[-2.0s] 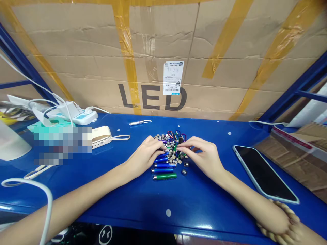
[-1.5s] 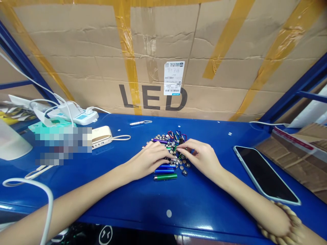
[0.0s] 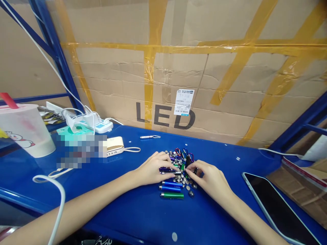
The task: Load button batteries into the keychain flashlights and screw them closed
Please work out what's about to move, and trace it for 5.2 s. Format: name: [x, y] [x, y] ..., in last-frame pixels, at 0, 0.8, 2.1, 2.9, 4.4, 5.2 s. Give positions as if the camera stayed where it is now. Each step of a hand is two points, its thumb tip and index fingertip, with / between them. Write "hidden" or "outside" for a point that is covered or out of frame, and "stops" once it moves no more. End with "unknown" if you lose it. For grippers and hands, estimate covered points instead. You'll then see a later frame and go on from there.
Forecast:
silver keychain flashlight: [147, 137] hidden [147, 138] [145, 140] [149, 143] [151, 147]
silver carabiner clip: [157, 137] [157, 137] [157, 137] [155, 136] [159, 141] [155, 153]
left hand: [175, 176]/[178, 172] [154, 143]/[153, 140] [146, 142]/[146, 139] [147, 141]/[148, 141] [148, 143]/[151, 143] [160, 145]/[157, 144]
right hand: [188, 169]/[188, 173] [189, 168]/[189, 172] [189, 169]/[187, 171] [189, 169]/[187, 171] [189, 169]/[187, 171] [196, 161]/[209, 149]

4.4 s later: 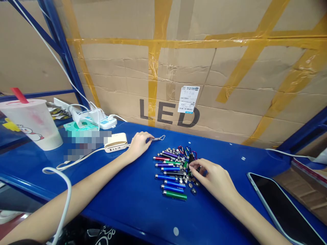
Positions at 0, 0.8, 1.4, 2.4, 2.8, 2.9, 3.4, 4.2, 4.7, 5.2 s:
silver keychain flashlight: [152, 140] [154, 143] [165, 150] [175, 164] [176, 165] [176, 165] [175, 166] [174, 167] [175, 171] [171, 172]
silver carabiner clip: [161, 137] [158, 149] [177, 152] [191, 167] [191, 164] [191, 166] [188, 168] [185, 169] [185, 170] [185, 173]
left hand: [151, 139]/[154, 140] [163, 141]/[160, 141] [174, 150]/[168, 147] [185, 166]/[185, 163] [186, 163]/[184, 175] [185, 162]/[180, 173] [183, 167]/[186, 169] [178, 163]/[171, 173] [181, 162]/[175, 171] [183, 171]/[179, 177]
right hand: [192, 166]/[190, 168] [199, 159]/[213, 147] [191, 163]/[191, 153] [193, 168]/[189, 164] [194, 169]/[185, 161] [193, 170]/[186, 160] [191, 173]/[187, 163] [191, 174]/[183, 166] [192, 171]/[186, 173] [189, 169]/[189, 179]

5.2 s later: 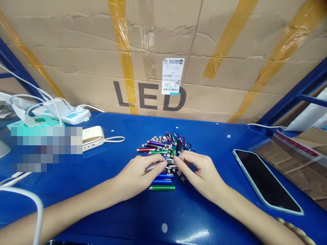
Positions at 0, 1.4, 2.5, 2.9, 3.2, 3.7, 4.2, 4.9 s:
silver keychain flashlight: [155, 166] [159, 166] [160, 157] [160, 160] [160, 162] [161, 166] [162, 167] [169, 176]
silver carabiner clip: [171, 165] [171, 163] [168, 158] [167, 162] [169, 167] [170, 165] [175, 156] [180, 148]
left hand: [168, 164]/[165, 170] [165, 165]/[164, 167] [160, 158]/[165, 155] [161, 160]/[164, 160] [165, 167]/[165, 168] [166, 167]/[166, 167] [166, 170]/[169, 164] [171, 180]/[172, 177]
right hand: [175, 160]/[176, 170] [172, 169]/[167, 168] [173, 162]/[167, 155] [171, 167]/[164, 158] [168, 174]/[164, 169] [171, 169]/[168, 172] [178, 159]/[174, 157] [179, 152]/[177, 153]

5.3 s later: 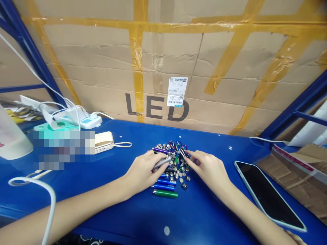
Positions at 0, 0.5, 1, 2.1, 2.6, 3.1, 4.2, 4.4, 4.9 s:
silver keychain flashlight: [162, 163] [168, 167] [171, 172] [170, 172] [163, 160] [166, 162] [165, 159] [166, 161] [169, 166]
left hand: [166, 164]/[167, 160] [170, 171]/[170, 168] [172, 174]/[172, 175] [174, 167]/[167, 183] [167, 162]/[167, 161] [163, 163]/[169, 159] [167, 162]/[165, 156] [169, 166]/[164, 160] [174, 167]/[169, 164]
right hand: [186, 157]/[184, 155] [177, 168]/[173, 165] [175, 171]/[178, 173] [185, 156]/[188, 160] [180, 163]/[179, 164] [178, 166]/[177, 166] [179, 166]/[175, 154] [177, 172]/[172, 165] [176, 179]/[171, 175]

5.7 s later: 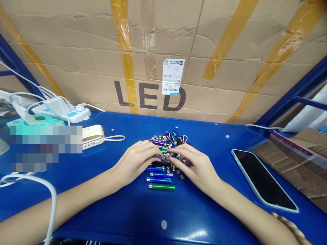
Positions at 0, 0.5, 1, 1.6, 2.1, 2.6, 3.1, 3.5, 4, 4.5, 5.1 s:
silver keychain flashlight: [165, 158] [167, 160] [174, 154] [178, 147] [187, 144] [179, 153] [175, 156] [182, 144] [186, 143] [185, 141] [196, 140]
green flashlight: [162, 186] [162, 186] [163, 186] [166, 179] [160, 179] [160, 178] [160, 178] [163, 178] [161, 179] [161, 179] [160, 175]
blue flashlight: [159, 180] [159, 180] [161, 180] [160, 174] [159, 173] [158, 174] [158, 174] [158, 174] [158, 174] [158, 174] [159, 170]
blue flashlight: [161, 176] [161, 176] [162, 174] [161, 169] [161, 168] [159, 168] [160, 168] [159, 167] [156, 166] [160, 168] [161, 166]
left hand: [160, 158]/[163, 159] [164, 162]/[168, 157] [170, 196]/[173, 145] [169, 182]/[170, 143] [162, 155]/[165, 141] [162, 155]/[165, 153] [163, 159]/[163, 156] [168, 170]/[166, 161] [166, 167]/[165, 155] [164, 160]/[161, 138] [169, 183]/[174, 153]
right hand: [172, 159]/[167, 153] [171, 162]/[167, 159] [174, 157]/[171, 153] [180, 150]/[176, 145] [185, 149]/[182, 145] [174, 158]/[173, 148] [171, 160]/[172, 160] [181, 145]/[180, 137] [180, 143]/[178, 142] [191, 135]/[183, 137] [195, 128]/[185, 131]

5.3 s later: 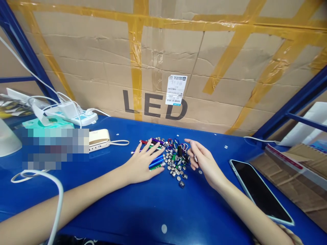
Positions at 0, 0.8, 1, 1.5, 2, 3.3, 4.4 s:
silver keychain flashlight: [195, 157] [199, 159] [199, 159] [199, 160] [197, 155] [197, 156] [179, 155]
left hand: [164, 168]/[166, 149] [169, 180]/[177, 157] [168, 203]/[188, 181] [171, 204]/[184, 178] [170, 177]/[177, 166] [159, 165]/[161, 144] [166, 164]/[169, 151]
right hand: [190, 141]/[183, 141] [199, 143]/[195, 142] [200, 144]/[196, 142] [197, 146]/[194, 142] [192, 145]/[186, 141] [192, 147]/[188, 144] [177, 157]/[173, 148]

